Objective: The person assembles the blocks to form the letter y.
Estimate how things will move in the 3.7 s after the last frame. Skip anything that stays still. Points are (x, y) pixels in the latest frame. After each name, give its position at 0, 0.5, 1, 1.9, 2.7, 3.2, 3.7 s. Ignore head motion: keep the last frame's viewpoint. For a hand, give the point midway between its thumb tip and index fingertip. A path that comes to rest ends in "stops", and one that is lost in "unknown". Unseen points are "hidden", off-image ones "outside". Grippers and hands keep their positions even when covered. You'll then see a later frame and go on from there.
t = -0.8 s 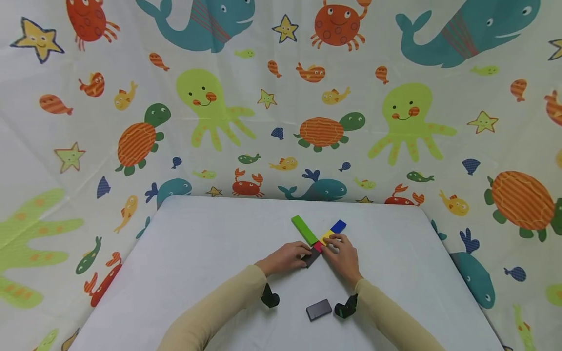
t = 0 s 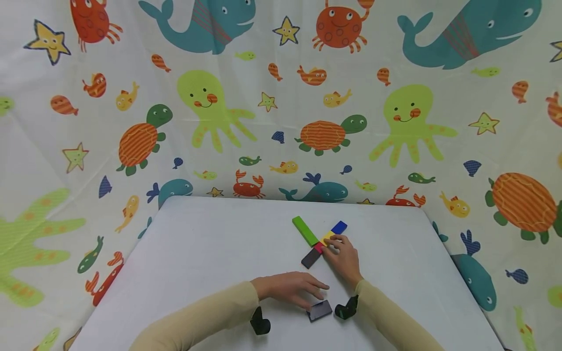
dark gray rectangular block: (320, 311) (319, 310) (319, 308) (297, 281) (298, 280) (297, 273) (298, 271)
left hand: (313, 307) (312, 316) (311, 316) (289, 286) (291, 288) (290, 281) (291, 279)

